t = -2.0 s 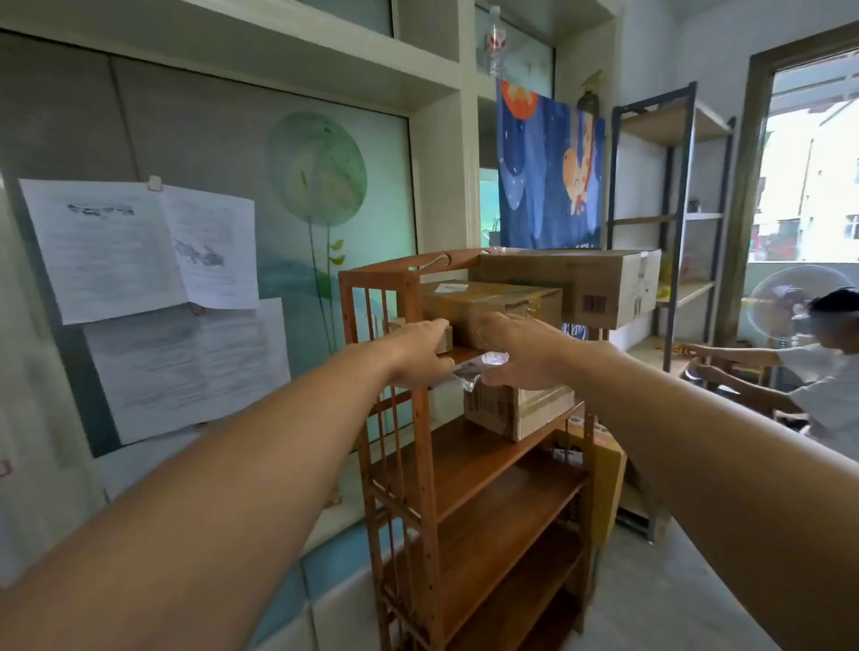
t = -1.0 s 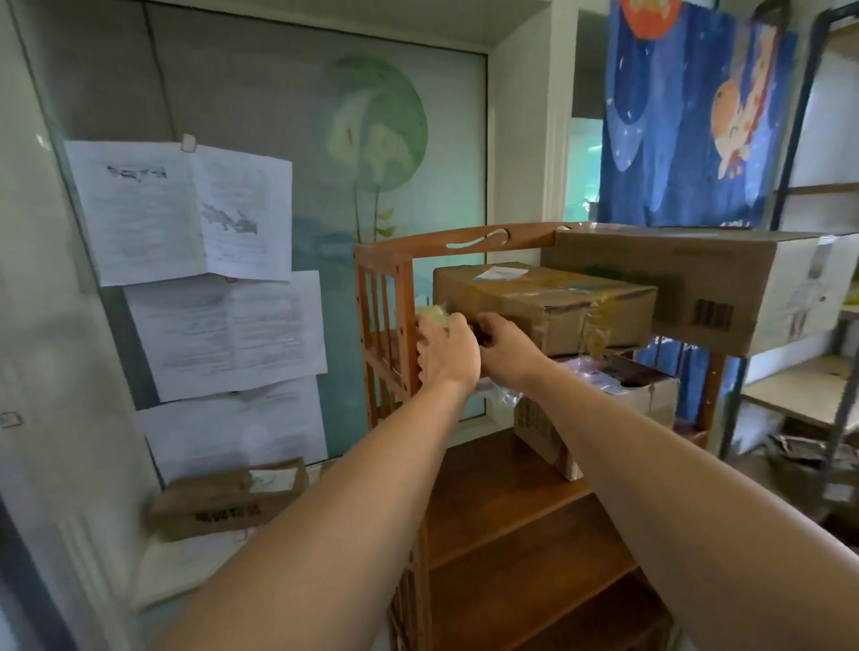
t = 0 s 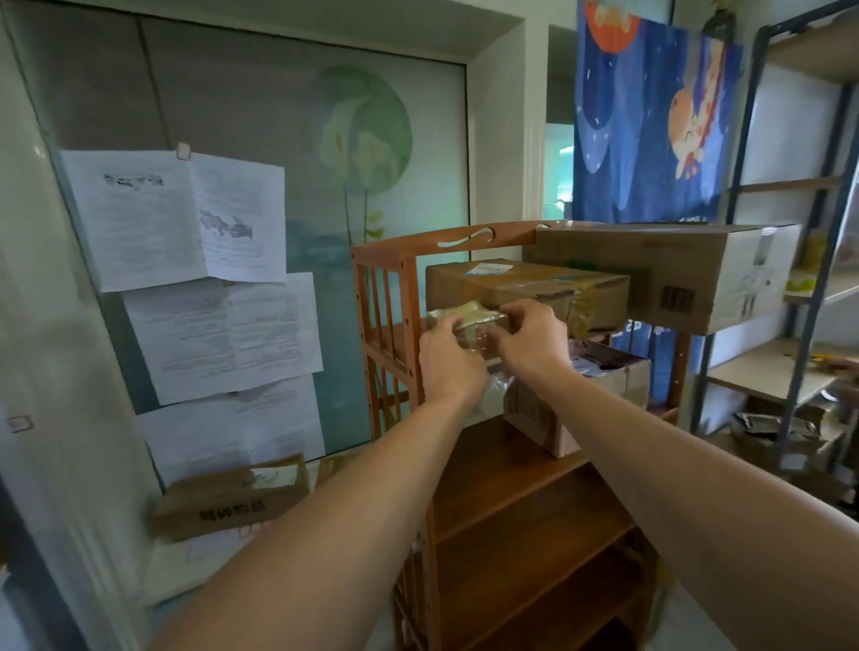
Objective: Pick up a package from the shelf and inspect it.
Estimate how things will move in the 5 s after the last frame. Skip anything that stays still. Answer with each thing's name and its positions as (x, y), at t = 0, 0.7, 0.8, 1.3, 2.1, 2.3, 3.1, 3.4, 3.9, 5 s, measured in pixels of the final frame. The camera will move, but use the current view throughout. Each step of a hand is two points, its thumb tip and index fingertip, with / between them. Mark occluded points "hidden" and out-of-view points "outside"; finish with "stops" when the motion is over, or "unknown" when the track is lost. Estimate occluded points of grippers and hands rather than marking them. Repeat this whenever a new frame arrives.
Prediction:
small package with yellowish label: (470, 328) (289, 396) (195, 415) outside hidden hidden hidden hidden hidden outside
left hand: (464, 351)/(460, 313) (224, 401)/(227, 407) (130, 425)/(119, 428) outside unknown
right hand: (495, 326)/(501, 306) (304, 388)/(314, 397) (213, 415)/(229, 421) outside unknown

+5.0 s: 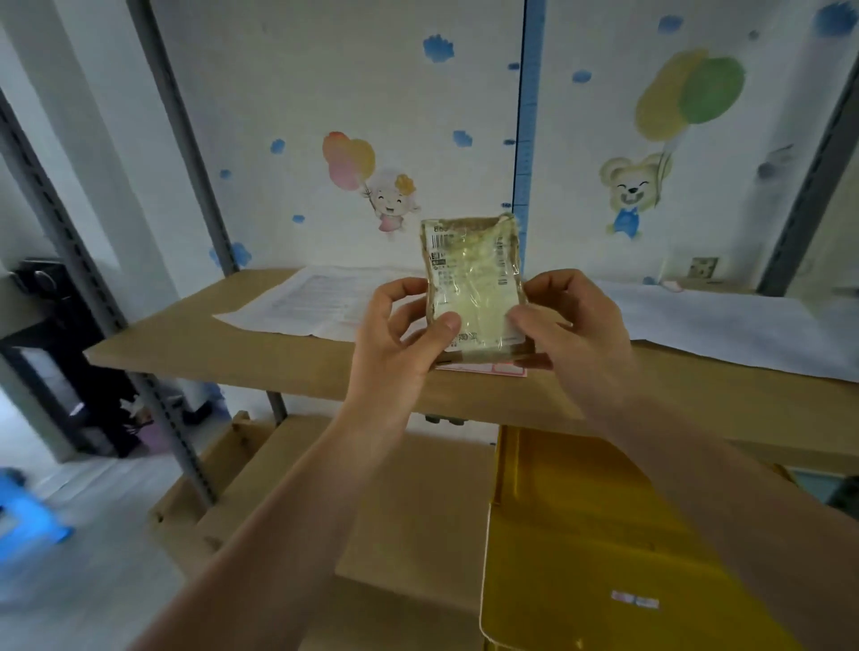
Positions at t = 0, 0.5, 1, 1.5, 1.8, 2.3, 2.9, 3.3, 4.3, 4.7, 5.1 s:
small package with yellowish label: (474, 287) (488, 288) (400, 288) (399, 342) (394, 484) (394, 618) outside outside outside (416, 632) (427, 616)
left hand: (453, 319)/(432, 290) (463, 323)/(442, 291) (363, 319)/(352, 287) (364, 383)/(349, 348) (364, 527)/(354, 490) outside/(367, 627) outside outside outside (405, 646)/(405, 634) (413, 628)/(412, 616)
right hand: (509, 308)/(523, 297) (526, 312)/(539, 298) (417, 319)/(436, 306) (417, 386)/(435, 371) (410, 525)/(424, 517) outside/(418, 644) outside outside outside (428, 648)/(433, 642) (428, 642)/(430, 631)

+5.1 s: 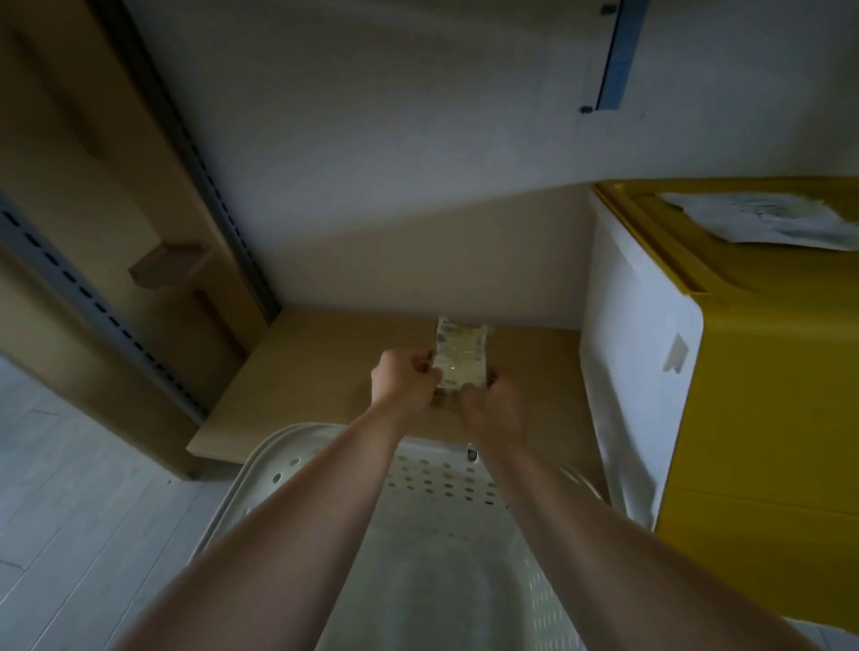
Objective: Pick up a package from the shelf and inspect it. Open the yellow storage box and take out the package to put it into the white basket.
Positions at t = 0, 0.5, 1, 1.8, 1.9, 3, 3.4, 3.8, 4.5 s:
small package with yellowish label: (460, 357) (454, 381) (446, 393) stops
yellow folding storage box lid: (778, 477) (778, 477) (778, 477) (778, 477) (778, 477) outside outside outside outside
left hand: (434, 374)/(431, 361) (419, 407)/(440, 400) (408, 359)/(420, 334) (634, 447)/(702, 406) (677, 459)/(733, 414) (709, 417)/(725, 413) (655, 460)/(709, 442) (672, 465)/(687, 469) (677, 467)/(689, 464)
right hand: (467, 391)/(469, 379) (450, 407)/(452, 414) (466, 398)/(468, 394) (790, 529)/(779, 403) outside/(857, 438) outside outside outside outside

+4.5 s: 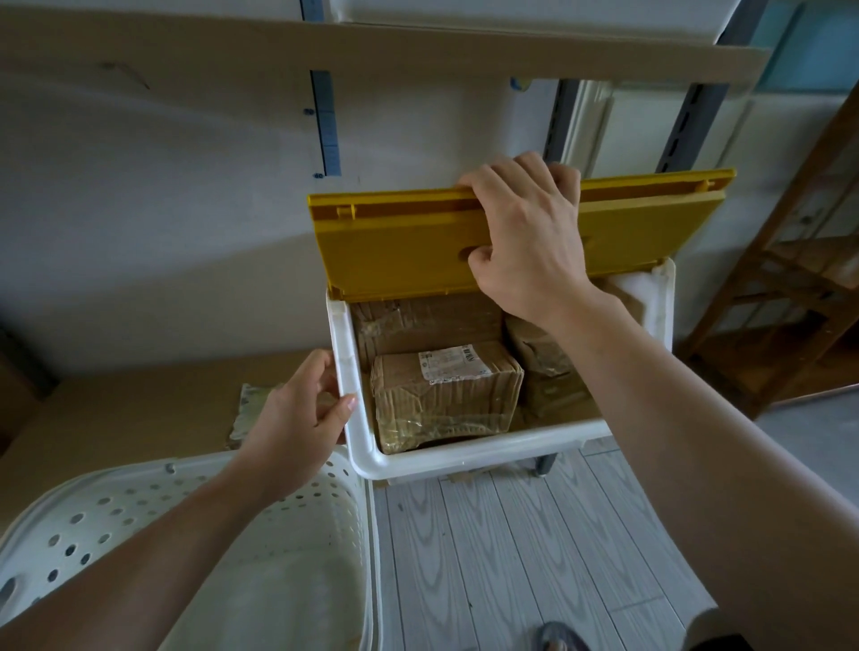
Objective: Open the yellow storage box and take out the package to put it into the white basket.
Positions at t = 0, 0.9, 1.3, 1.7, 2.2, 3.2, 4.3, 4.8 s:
cardboard package with white label: (446, 395) (446, 395) (446, 395) (457, 388) (463, 385) (383, 377) (124, 362) (156, 335)
left hand: (352, 395)/(348, 388) (339, 369)/(337, 334) (395, 381)/(392, 329) (449, 381)/(399, 337) (447, 381)/(422, 347) (323, 401)/(314, 334) (62, 391)/(10, 339) (123, 377)/(105, 380)
right hand: (475, 241)/(468, 190) (513, 308)/(495, 255) (503, 385)/(487, 331) (479, 381)/(491, 325) (487, 401)/(506, 351) (453, 405)/(479, 333) (234, 364)/(236, 304) (224, 330)/(197, 309)

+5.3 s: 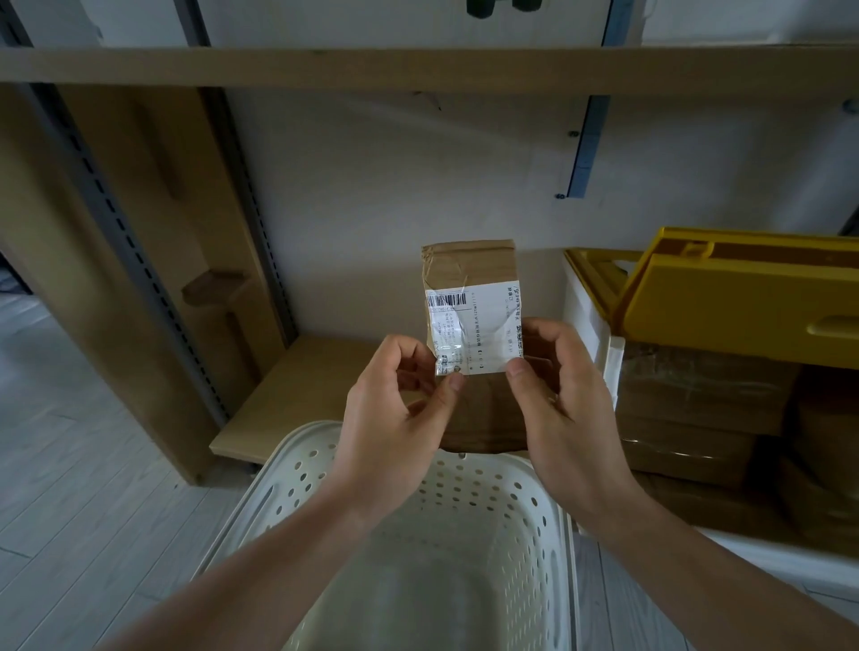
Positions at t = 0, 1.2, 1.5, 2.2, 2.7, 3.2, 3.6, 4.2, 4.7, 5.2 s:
cardboard package with white label: (475, 344) (485, 368) (459, 324) (449, 305) (443, 328) (424, 369) (401, 412) (382, 526) (370, 556) (379, 566)
left hand: (461, 375)/(445, 369) (452, 403)/(450, 365) (441, 368)/(372, 291) (408, 361)/(351, 283) (364, 330)/(350, 306) (340, 339)/(341, 336) (329, 380)/(331, 380) (339, 505)/(329, 496) (344, 551)/(340, 554) (357, 575)/(360, 580)
right hand: (513, 358)/(508, 327) (535, 335)/(552, 340) (541, 359)/(560, 351) (512, 375)/(531, 311) (507, 346)/(532, 317) (500, 361)/(494, 357) (466, 408)/(463, 407) (426, 519)/(424, 517) (404, 569)/(407, 581) (415, 571)/(417, 583)

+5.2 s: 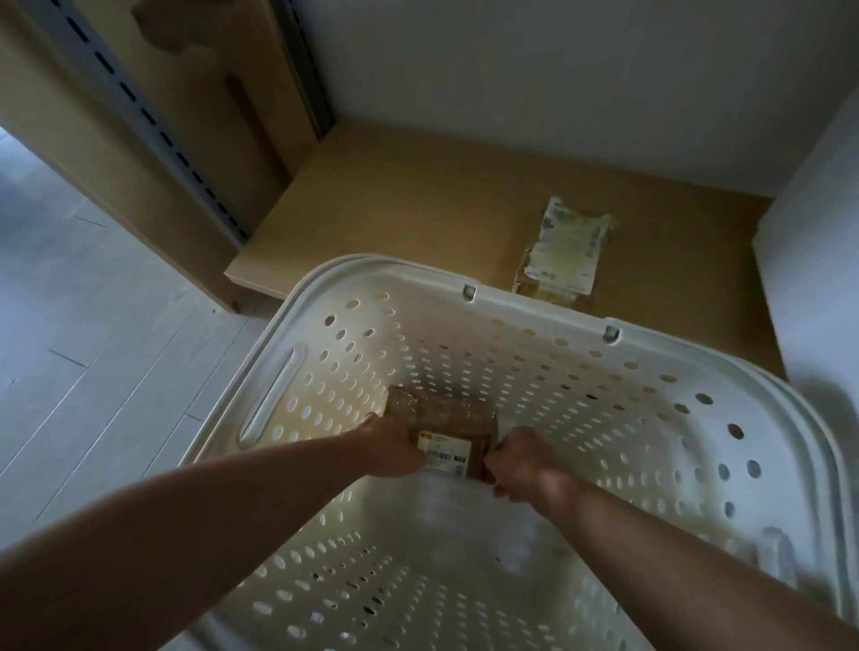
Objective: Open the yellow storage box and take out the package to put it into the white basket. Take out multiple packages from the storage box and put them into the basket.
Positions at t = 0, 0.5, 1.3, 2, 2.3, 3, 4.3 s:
left hand: (416, 452)/(420, 451) (417, 447)/(413, 429) (464, 427)/(485, 189) unknown
right hand: (489, 456)/(490, 467) (493, 453)/(499, 436) (671, 618)/(698, 321) unknown

